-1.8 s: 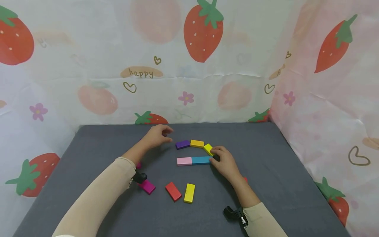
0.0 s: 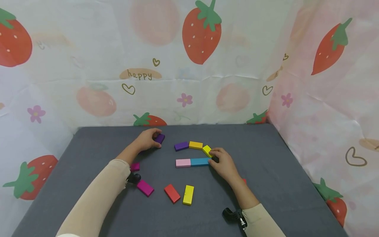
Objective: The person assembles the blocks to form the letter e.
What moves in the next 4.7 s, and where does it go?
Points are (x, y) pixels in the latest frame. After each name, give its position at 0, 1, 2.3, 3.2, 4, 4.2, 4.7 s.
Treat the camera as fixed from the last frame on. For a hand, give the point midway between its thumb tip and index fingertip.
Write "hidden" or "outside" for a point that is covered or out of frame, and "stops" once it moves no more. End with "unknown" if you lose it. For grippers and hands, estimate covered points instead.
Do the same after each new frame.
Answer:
purple rectangular block: (160, 139) (163, 148) (170, 153) (170, 153) (170, 152) (170, 152) hidden
left hand: (162, 137) (164, 145) (172, 151) stops

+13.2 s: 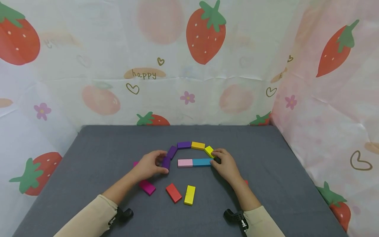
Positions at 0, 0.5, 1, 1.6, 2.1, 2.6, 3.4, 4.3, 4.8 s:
left hand: (167, 159) (169, 161) (169, 162) (170, 162) (170, 162) (170, 162) (169, 161) (165, 157) (151, 156)

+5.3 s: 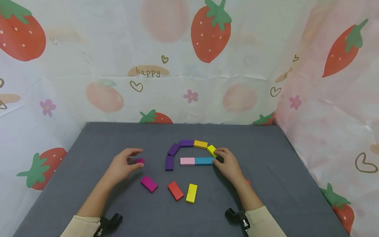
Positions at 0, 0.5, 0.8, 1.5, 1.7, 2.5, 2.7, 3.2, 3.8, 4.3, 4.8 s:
small magenta square block: (140, 161) (140, 161) (140, 163) (140, 162) (139, 161) (152, 155) (157, 155) (166, 156) (173, 157) (176, 158) (176, 160)
left hand: (144, 155) (141, 157) (142, 158) (143, 159) (142, 158) (155, 154) (159, 153) (168, 154) (175, 155) (176, 156) (177, 158)

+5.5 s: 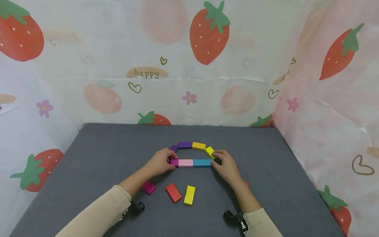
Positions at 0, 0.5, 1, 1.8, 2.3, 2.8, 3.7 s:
left hand: (175, 160) (175, 160) (176, 160) (174, 158) (173, 159) (172, 159) (155, 159)

